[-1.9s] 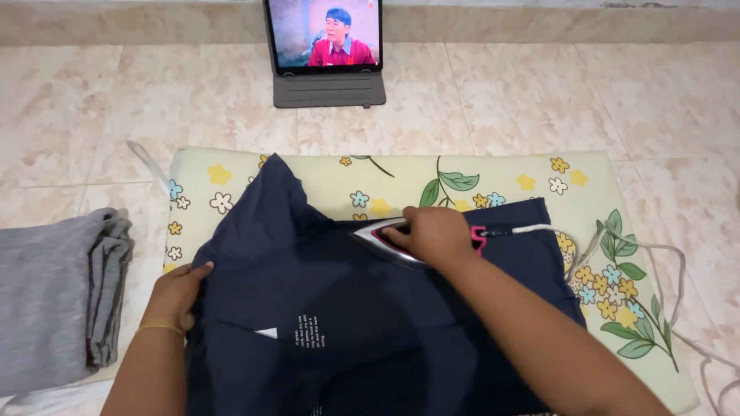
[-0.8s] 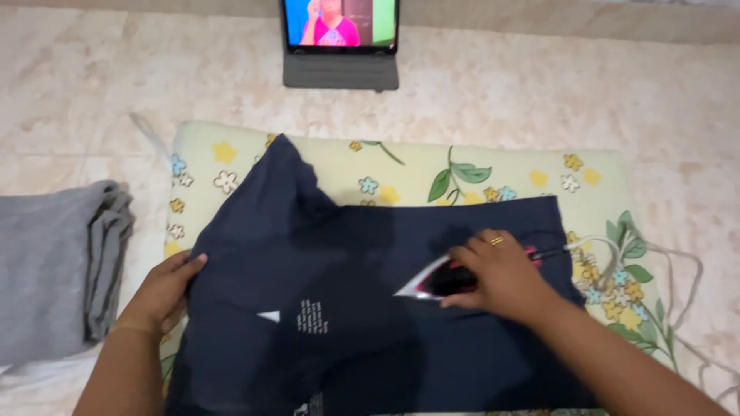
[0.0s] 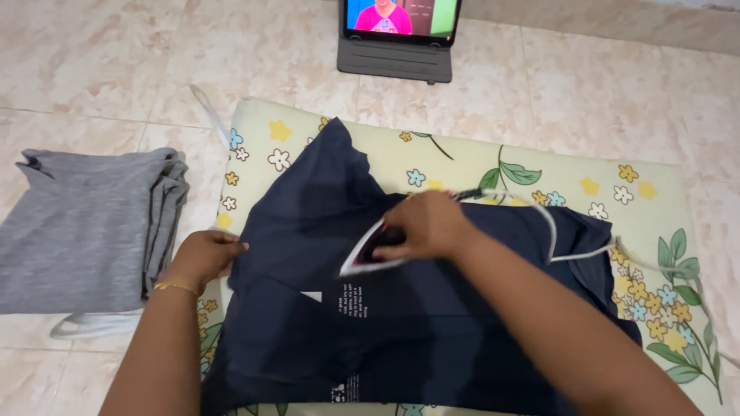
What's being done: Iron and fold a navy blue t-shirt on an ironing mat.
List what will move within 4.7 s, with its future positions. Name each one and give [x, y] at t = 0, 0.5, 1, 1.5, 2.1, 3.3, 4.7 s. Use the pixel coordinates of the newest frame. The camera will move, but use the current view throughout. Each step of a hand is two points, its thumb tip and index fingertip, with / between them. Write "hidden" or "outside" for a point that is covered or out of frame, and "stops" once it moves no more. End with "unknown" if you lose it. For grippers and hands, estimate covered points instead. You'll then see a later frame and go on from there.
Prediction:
navy blue t-shirt: [410, 300] [413, 293] [422, 297] [422, 295] [419, 296] [409, 278] [406, 282]
pink and black clothes iron: [395, 239] [342, 234] [318, 224] [323, 225] [315, 216] [733, 213] [709, 230]
left hand: [246, 248]/[243, 246] [249, 233]/[248, 231] [236, 213]/[234, 216] [225, 259]/[221, 255] [213, 262]/[217, 258] [297, 205]/[289, 201] [307, 263]/[298, 221]
right hand: [381, 249]/[398, 227] [310, 237]/[341, 225] [284, 217]/[319, 210] [286, 215]/[322, 209] [277, 207]/[308, 202] outside [616, 211]/[622, 211]

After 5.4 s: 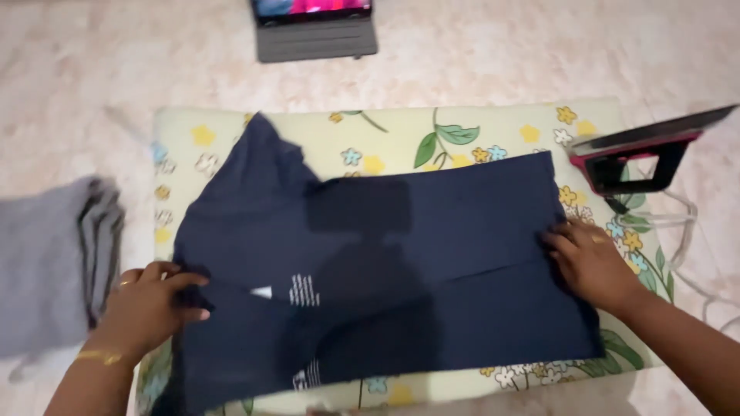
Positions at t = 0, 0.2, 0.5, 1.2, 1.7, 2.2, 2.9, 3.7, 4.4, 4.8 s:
pink and black clothes iron: [642, 156] [642, 156] [642, 156] [642, 156] [642, 156] [620, 142] [549, 296] [475, 299] [565, 294] [542, 311]
left hand: [205, 311]/[202, 281] [194, 322]/[189, 307] [182, 298]/[178, 304] [172, 282]/[158, 269] [186, 367]/[193, 350] [297, 334]/[298, 314] [322, 300]/[334, 273] [323, 295]/[311, 279] [311, 276]/[307, 266] [190, 328]/[177, 328]
right hand: [550, 254]/[545, 233] [562, 263]/[554, 243] [562, 250]/[567, 242] [550, 234]/[560, 216] [507, 285]/[525, 240] [611, 166]/[620, 158] [501, 294]/[530, 278] [428, 292]/[460, 278] [525, 300]/[548, 282] [495, 316]/[523, 302]

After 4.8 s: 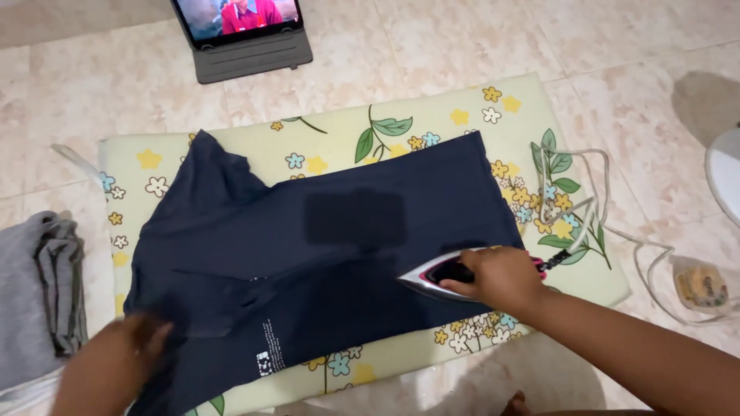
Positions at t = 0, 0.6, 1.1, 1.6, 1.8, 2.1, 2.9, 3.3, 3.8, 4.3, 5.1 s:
navy blue t-shirt: [324, 266] [324, 266] [313, 274] [304, 277] stops
pink and black clothes iron: [465, 275] [406, 291] [332, 280] [276, 306] [260, 321] [218, 351] [177, 367] [184, 363] [390, 314] [502, 271] [547, 219]
left hand: [163, 339]/[150, 341] outside [140, 363]/[119, 361] [147, 346]/[134, 346] [148, 349]/[131, 346] [131, 343]/[125, 343] [134, 334]/[127, 319] [139, 330]/[133, 321] stops
right hand: [444, 291]/[470, 275] [387, 315]/[411, 291] [316, 303]/[339, 277] [251, 329]/[282, 303] [235, 348]/[264, 318] [191, 379]/[222, 349] [142, 401]/[172, 369] [145, 393]/[173, 364] [378, 324]/[401, 304] [492, 277]/[515, 265] [551, 189]/[565, 204]

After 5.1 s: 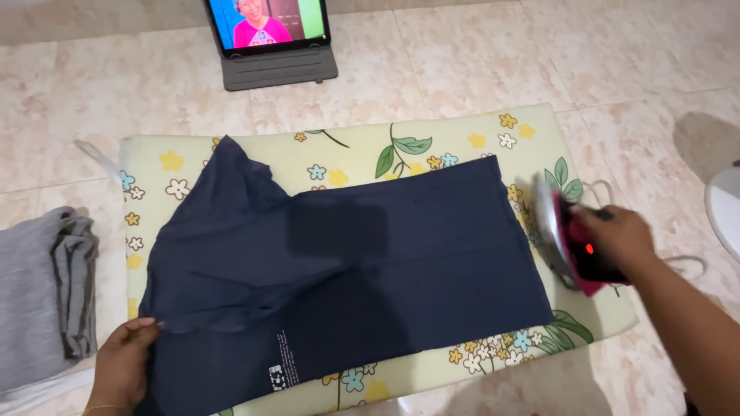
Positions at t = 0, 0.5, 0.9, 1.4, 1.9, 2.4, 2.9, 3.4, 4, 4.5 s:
navy blue t-shirt: [338, 277] [339, 276] [334, 279] [325, 279] [341, 278] [339, 281] [339, 281] [350, 269] [339, 279] [344, 307]
pink and black clothes iron: [572, 237] [576, 192] [565, 194] stops
left hand: [157, 326]/[152, 321] [164, 332]/[155, 319] [172, 333]/[170, 317] [155, 363]/[150, 352] [190, 318]/[174, 325] [180, 314]/[176, 297] [251, 317]/[235, 284] [198, 208]/[172, 196] [135, 259]/[130, 262] [183, 364]/[165, 363]
right hand: [577, 208]/[588, 223] [598, 206]/[590, 206] [423, 316]/[414, 302] [256, 313]/[242, 301] [271, 370]/[262, 340] [263, 375]/[259, 338] [357, 261]/[353, 228] [471, 170]/[461, 153] [521, 211]/[520, 198] [533, 301]/[515, 280]

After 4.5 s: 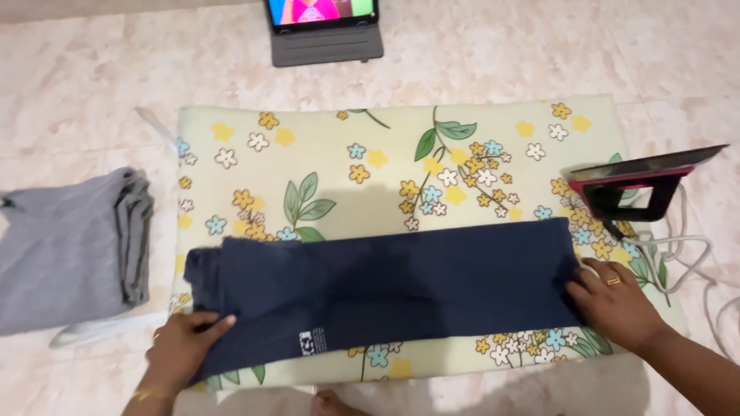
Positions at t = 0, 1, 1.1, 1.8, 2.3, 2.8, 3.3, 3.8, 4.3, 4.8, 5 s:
left hand: [231, 323]/[215, 321] [223, 344]/[216, 354] [222, 344]/[213, 351] [230, 308]/[211, 313] [256, 296]/[240, 266] [256, 295]/[225, 264] [241, 277]/[211, 256] [209, 266]/[189, 270] [220, 290]/[213, 293] [274, 306]/[254, 273] [277, 308]/[255, 271]
right hand: [581, 305]/[564, 282] [573, 323]/[558, 300] [558, 323]/[544, 299] [534, 322]/[525, 299] [312, 302]/[322, 288] [314, 278]/[317, 272] [316, 271]/[320, 272] [310, 266]/[324, 268] [313, 264]/[327, 264] [288, 327]/[281, 283] [330, 335]/[315, 295]

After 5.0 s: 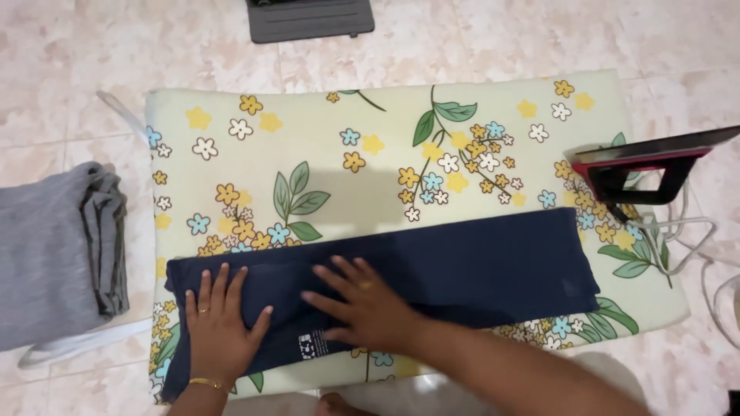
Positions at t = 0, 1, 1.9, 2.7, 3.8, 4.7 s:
navy blue t-shirt: [379, 289] [389, 276] [389, 290] stops
pink and black clothes iron: [643, 169] [643, 169] [521, 267] [509, 267] [583, 255] [388, 259]
left hand: [269, 309]/[242, 271] [354, 322]/[362, 306] [402, 293]/[389, 257] [405, 299]/[369, 255] [447, 337]/[440, 282] [356, 284]/[313, 267]
right hand: [330, 336]/[311, 295] [592, 296]/[587, 283] [500, 271]/[513, 250] [489, 279]/[500, 246] [557, 247]/[584, 244] [363, 272]/[388, 250]

